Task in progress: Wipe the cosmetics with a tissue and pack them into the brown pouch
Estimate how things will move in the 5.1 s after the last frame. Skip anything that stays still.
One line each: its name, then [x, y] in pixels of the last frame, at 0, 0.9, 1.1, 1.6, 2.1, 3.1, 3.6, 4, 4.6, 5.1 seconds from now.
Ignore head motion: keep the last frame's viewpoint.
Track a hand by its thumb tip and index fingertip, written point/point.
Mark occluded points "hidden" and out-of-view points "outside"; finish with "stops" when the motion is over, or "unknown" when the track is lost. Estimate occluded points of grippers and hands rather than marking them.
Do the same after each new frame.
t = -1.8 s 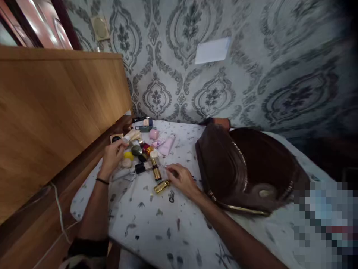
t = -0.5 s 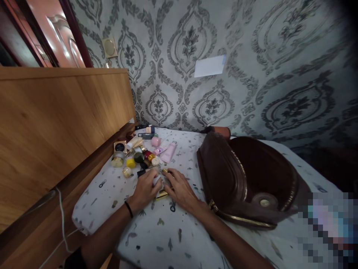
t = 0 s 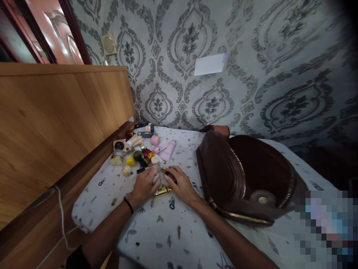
white tissue: [157, 178] [116, 137] hidden hidden hidden [177, 176] [170, 190] [169, 196] [164, 202] [170, 204]
square gold compact with black round emblem: [119, 146] hidden hidden hidden hidden [178, 168] [178, 187] [185, 195] [183, 205] [184, 198]
left hand: [158, 176]/[156, 181] [116, 133]/[117, 135] [123, 138]/[122, 138] [127, 137]/[124, 141] [153, 140]/[150, 139] [182, 175]/[180, 162] [174, 164]/[172, 171] [182, 174]/[186, 174] [183, 179]/[179, 184] unknown

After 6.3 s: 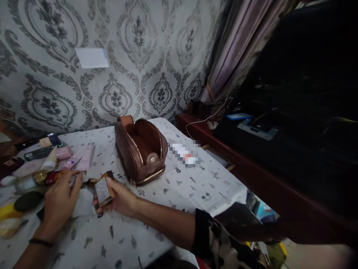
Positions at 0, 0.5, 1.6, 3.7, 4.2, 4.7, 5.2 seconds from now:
white tissue: [83, 203] [115, 174] [101, 172] hidden [100, 172] [105, 177] [111, 183]
square gold compact with black round emblem: [104, 190] hidden [108, 187] [100, 201] [105, 191] [109, 188] [115, 190]
left hand: [81, 175]/[81, 175] [118, 173]/[119, 166] [101, 174]/[101, 167] unknown
right hand: [106, 175]/[96, 186] [112, 169]/[94, 185] [111, 169]/[96, 182] [109, 198]/[106, 191] [114, 187]/[110, 187] [119, 181]/[109, 185] [122, 180]/[109, 187]

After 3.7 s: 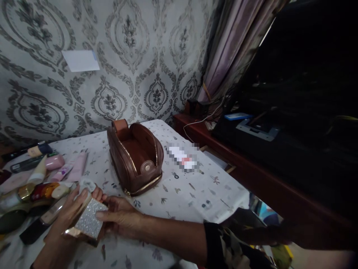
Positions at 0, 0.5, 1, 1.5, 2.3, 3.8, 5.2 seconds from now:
white tissue: hidden [90, 183] [95, 190] [101, 197] [96, 185] [81, 197] [75, 206]
square gold compact with black round emblem: [88, 220] [95, 206] [99, 203] [106, 205] [102, 215] [100, 201] [98, 195]
right hand: [96, 216]/[96, 205] [104, 203]/[101, 200] [109, 195]/[101, 198] [112, 193]/[100, 200] [105, 208]/[95, 205] [110, 197]/[96, 197] [115, 191]/[106, 185]

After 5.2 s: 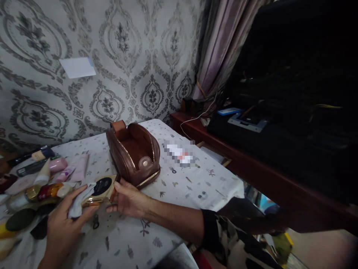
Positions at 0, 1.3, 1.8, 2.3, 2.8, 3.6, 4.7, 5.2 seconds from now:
white tissue: [80, 202] [87, 193] [86, 199] [86, 202] [85, 200] [93, 200] [102, 192] [102, 193]
square gold compact with black round emblem: [101, 191] [104, 192] [104, 189] [97, 204] [102, 204] [106, 195] [114, 199] [113, 201]
left hand: [93, 200]/[86, 187] [95, 205]/[91, 186] [92, 204]/[91, 191] [93, 201]/[89, 184] [90, 200]/[90, 192] [100, 206]/[99, 188] unknown
right hand: [116, 184]/[108, 181] [111, 191]/[106, 184] [108, 196]/[106, 181] [105, 201]/[105, 197] [107, 198]/[108, 196] [109, 188]/[102, 200] [108, 189]/[104, 193] [109, 191]/[107, 193]

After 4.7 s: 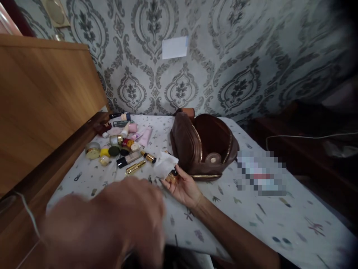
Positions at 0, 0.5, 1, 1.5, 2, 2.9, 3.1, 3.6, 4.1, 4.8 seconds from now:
white tissue: [164, 164] [164, 164] [164, 165] [162, 161] [164, 160] [163, 160] [163, 161] [158, 166] [159, 175] [157, 169]
square gold compact with black round emblem: [172, 174] [170, 175] [171, 175] [168, 172] [170, 174] [169, 174] [169, 174] [166, 170] [166, 168] [165, 174]
red-framed eyeglasses: hidden hidden [167, 212] [184, 201] hidden hidden hidden hidden hidden hidden
right hand: [170, 164]/[165, 165] [169, 165]/[167, 166] [169, 165]/[167, 165] [168, 164]/[167, 165] [169, 165]/[169, 166] [168, 165]/[170, 167] [168, 164]/[170, 165] [167, 164]/[165, 165] [163, 175]/[161, 162] [169, 172]/[158, 167]

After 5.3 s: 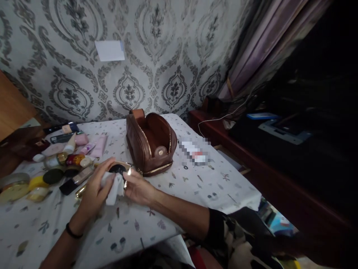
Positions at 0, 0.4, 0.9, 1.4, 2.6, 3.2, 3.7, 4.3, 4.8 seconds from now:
white tissue: [113, 187] [114, 184] [109, 188] [99, 192] hidden [100, 192] [114, 192] [113, 176] [111, 173]
square gold compact with black round emblem: [120, 173] [121, 173] [121, 175] [117, 187] [123, 186] [119, 195] [129, 188] [121, 183] [119, 180]
left hand: [112, 174]/[113, 160] [123, 185]/[117, 160] [107, 178]/[113, 164] [103, 173]/[114, 168] unknown
right hand: [120, 173]/[119, 167] [123, 170]/[121, 167] [122, 167]/[118, 173] [120, 176]/[115, 178] [123, 172]/[118, 173] [117, 189]/[114, 176] [124, 172]/[117, 175] [121, 178]/[114, 178] [125, 169]/[111, 183]

